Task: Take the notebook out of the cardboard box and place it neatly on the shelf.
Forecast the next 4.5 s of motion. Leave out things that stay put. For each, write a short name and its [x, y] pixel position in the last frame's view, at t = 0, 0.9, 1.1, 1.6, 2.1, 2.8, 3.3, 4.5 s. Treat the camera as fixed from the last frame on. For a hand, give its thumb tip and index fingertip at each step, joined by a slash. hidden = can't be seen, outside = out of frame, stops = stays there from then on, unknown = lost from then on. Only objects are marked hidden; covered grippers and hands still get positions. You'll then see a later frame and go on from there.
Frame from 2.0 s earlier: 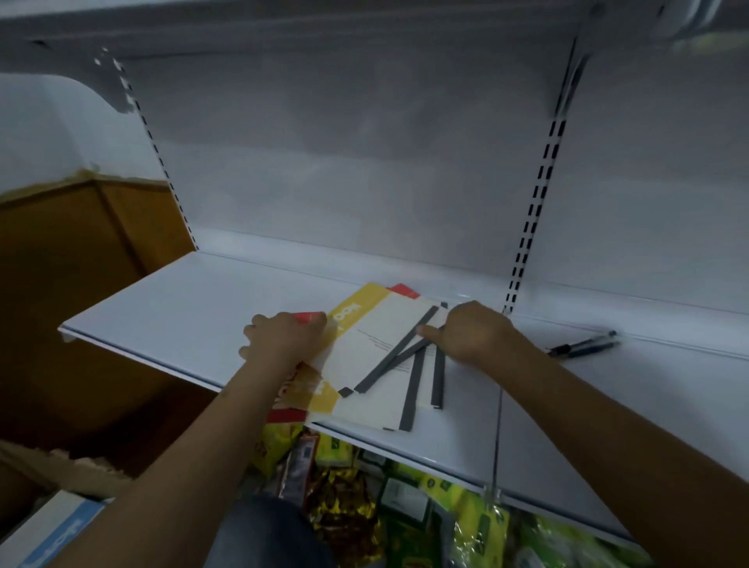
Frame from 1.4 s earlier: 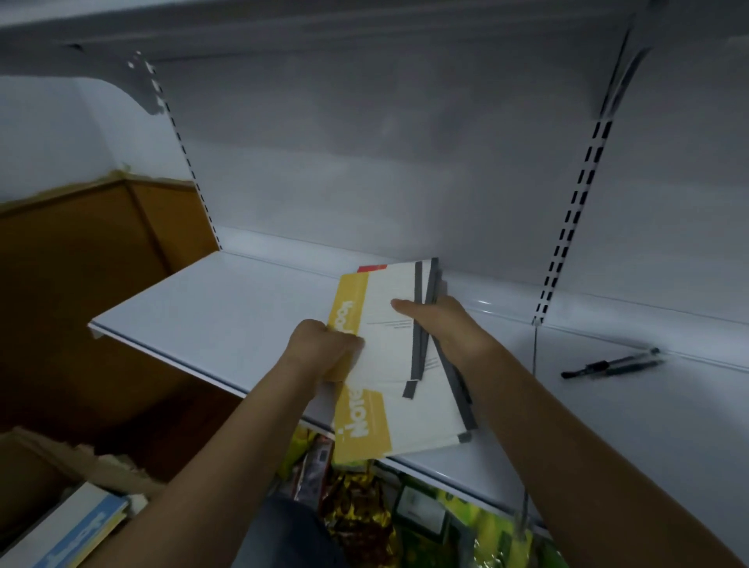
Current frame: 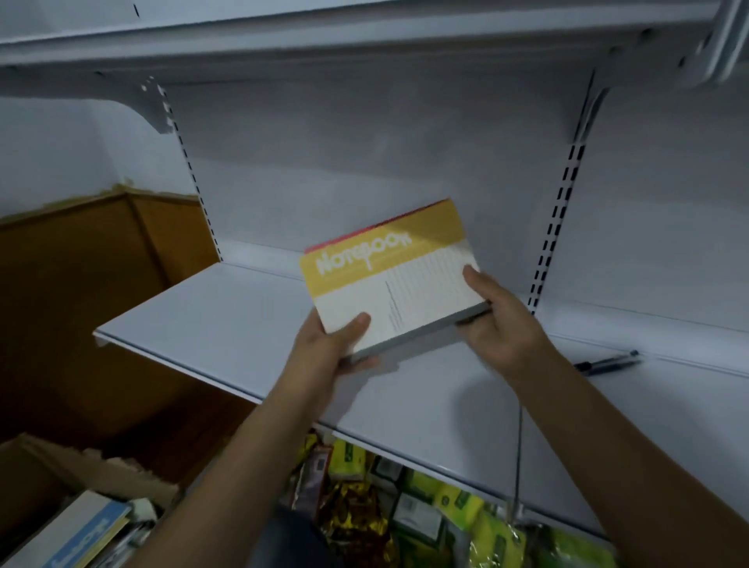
stack of notebooks with yellow-striped cover: [392, 279] [417, 314] [425, 318] outside outside outside outside hidden
left hand: [368, 318]/[359, 292] [400, 350]/[381, 332] [413, 358]/[396, 335] outside outside outside outside [470, 472]/[440, 415]
right hand: [462, 263]/[453, 267] [426, 346]/[443, 317] [450, 340]/[460, 317] outside outside outside outside [466, 302]/[457, 257]

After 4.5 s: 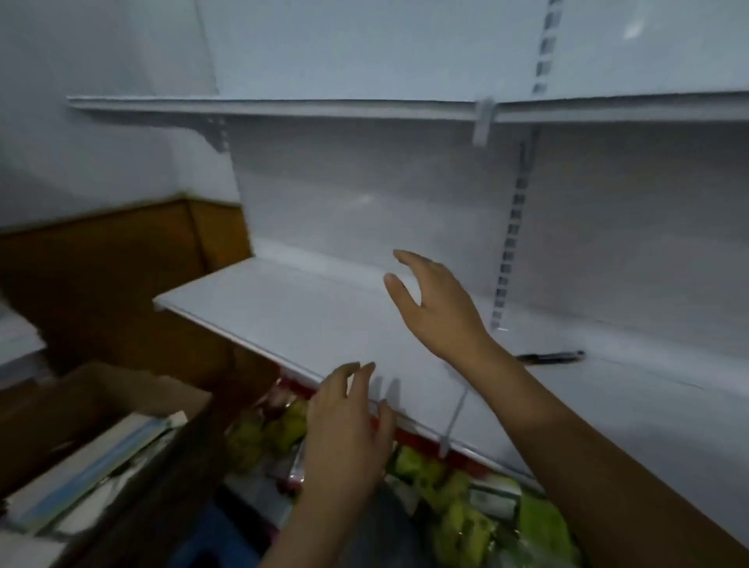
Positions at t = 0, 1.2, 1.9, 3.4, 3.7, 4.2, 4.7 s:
stack of notebooks with red-striped cover: hidden hidden hidden [225, 236] [333, 316] [326, 313] [325, 308]
notebooks with blue-striped cover: [91, 466] [45, 469] [50, 475] [276, 208] [376, 273] [404, 336] [411, 348]
left hand: [387, 397]/[376, 362] [97, 528]/outside outside [210, 289]/[206, 249] [325, 352]/[326, 324] [311, 336]/[309, 329] [339, 337]/[316, 319]
right hand: [387, 275]/[394, 249] [84, 447]/[79, 441] [82, 495]/[81, 449] [299, 226]/[291, 201] [393, 300]/[364, 267] [376, 358]/[393, 322] [352, 311]/[363, 300]

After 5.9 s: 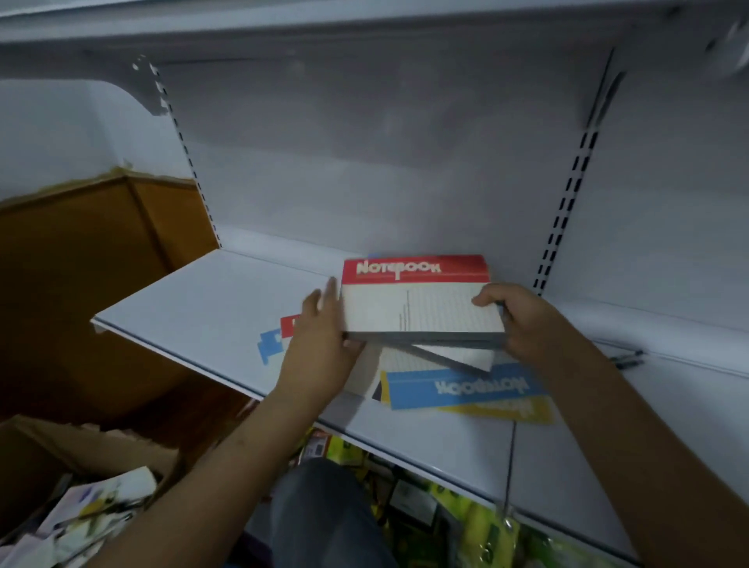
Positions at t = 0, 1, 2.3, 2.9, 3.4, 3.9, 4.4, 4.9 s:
stack of notebooks with red-striped cover: [418, 299] [412, 359] [492, 273] [456, 309] [369, 344] [364, 280] [406, 296] [404, 300]
notebooks with blue-striped cover: [462, 377] [493, 377] hidden hidden hidden hidden hidden hidden
left hand: [360, 328]/[332, 281] [414, 315]/[416, 311] [378, 368]/[358, 326] [322, 363]/[354, 345] [308, 327]/[303, 340] [345, 276]/[340, 270] [390, 314]/[369, 287] [385, 331]/[359, 298]
right hand: [471, 301]/[460, 296] [484, 322]/[482, 314] [502, 280]/[503, 277] [466, 296]/[460, 304] [380, 314]/[387, 323] [380, 272]/[400, 244] [421, 297]/[431, 275] [408, 331]/[422, 303]

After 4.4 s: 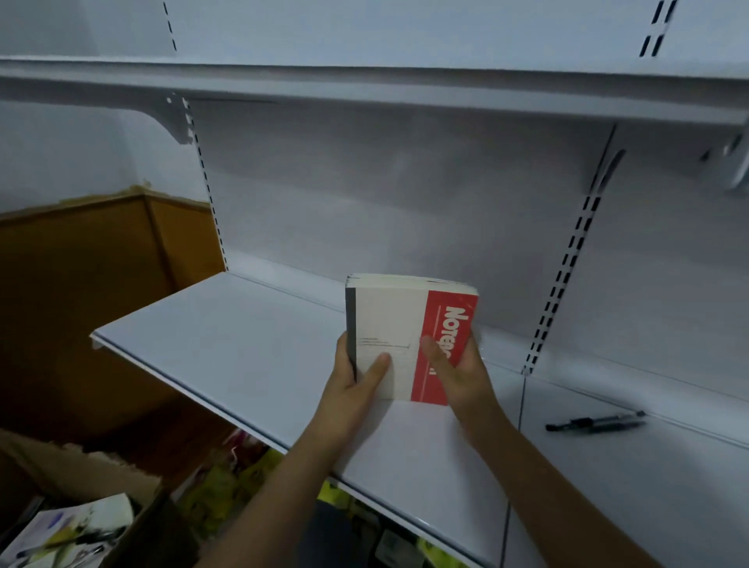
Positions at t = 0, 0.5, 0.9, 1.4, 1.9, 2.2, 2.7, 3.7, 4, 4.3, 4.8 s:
stack of notebooks with red-striped cover: [407, 340] [404, 343] [415, 347] outside outside outside outside hidden outside hidden hidden
left hand: [389, 355]/[370, 325] [383, 371]/[359, 336] [384, 382]/[373, 360] outside outside outside outside outside outside/[605, 545] outside outside
right hand: [422, 340]/[432, 319] [406, 372]/[421, 345] [415, 366]/[425, 351] outside outside outside outside outside outside [462, 443]/[469, 381] [4, 549]/[45, 475]

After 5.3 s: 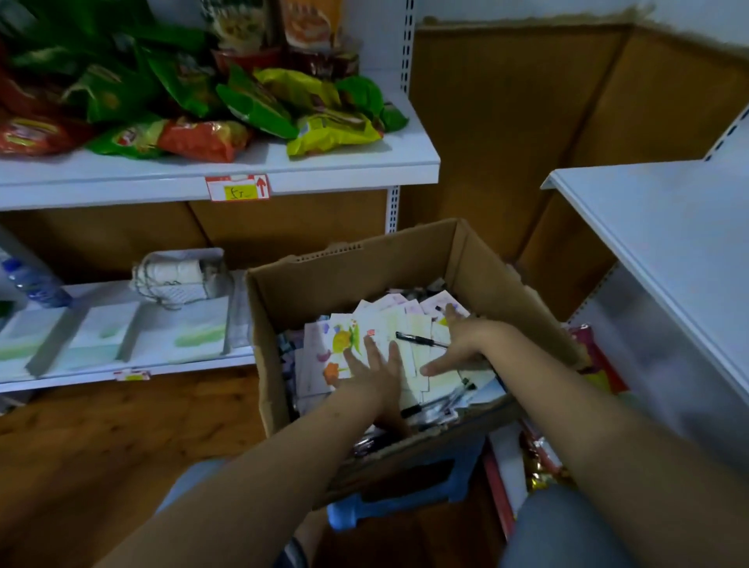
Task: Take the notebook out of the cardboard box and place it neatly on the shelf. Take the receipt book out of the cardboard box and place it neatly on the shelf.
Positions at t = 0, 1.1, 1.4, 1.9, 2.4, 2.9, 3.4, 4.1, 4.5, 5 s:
thin receipt books with colorful illustrated covers: [392, 349] [389, 318] [370, 283] hidden hidden hidden hidden hidden hidden hidden
pair of black gel pens: hidden [376, 277] [341, 200] outside outside outside outside outside outside outside
bunch of black gel pens: [427, 340] [460, 259] [455, 224] outside outside outside outside outside outside hidden
left hand: [409, 428]/[391, 341] [365, 302]/[352, 295] [333, 244]/[318, 232] outside outside outside outside outside outside outside
right hand: [422, 370]/[447, 302] [453, 263]/[463, 288] [446, 232]/[452, 260] outside outside outside outside outside outside outside

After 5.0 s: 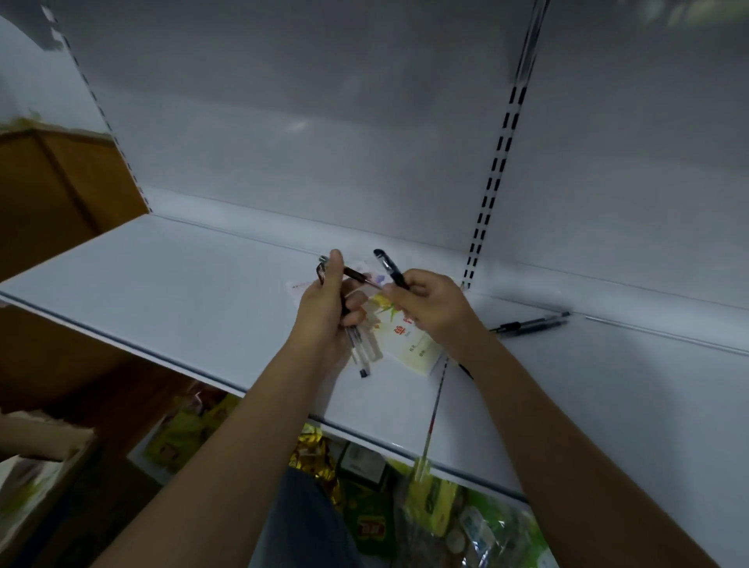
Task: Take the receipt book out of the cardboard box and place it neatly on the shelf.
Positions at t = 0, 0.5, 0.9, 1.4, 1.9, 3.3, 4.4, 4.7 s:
pair of black gel pens: [345, 314] [439, 294] [469, 330] [375, 276] [488, 314] [473, 296] outside outside
bunch of black gel pens: [398, 278] [517, 274] [517, 293] [506, 281] [618, 300] [503, 316] outside outside
black gel pen: [527, 324] [527, 324] [527, 324] [527, 324] [527, 324] [492, 309] outside outside
left hand: [339, 254]/[366, 282] [454, 301]/[453, 298] [478, 337]/[472, 331] [391, 280]/[386, 289] [502, 337]/[477, 331] [483, 287]/[496, 283] [564, 366]/[541, 328] [570, 368]/[545, 352]
right hand: [385, 285]/[393, 301] [523, 283]/[514, 282] [505, 287]/[507, 301] [484, 283]/[493, 288] [587, 278]/[592, 299] [474, 343]/[487, 332] outside outside

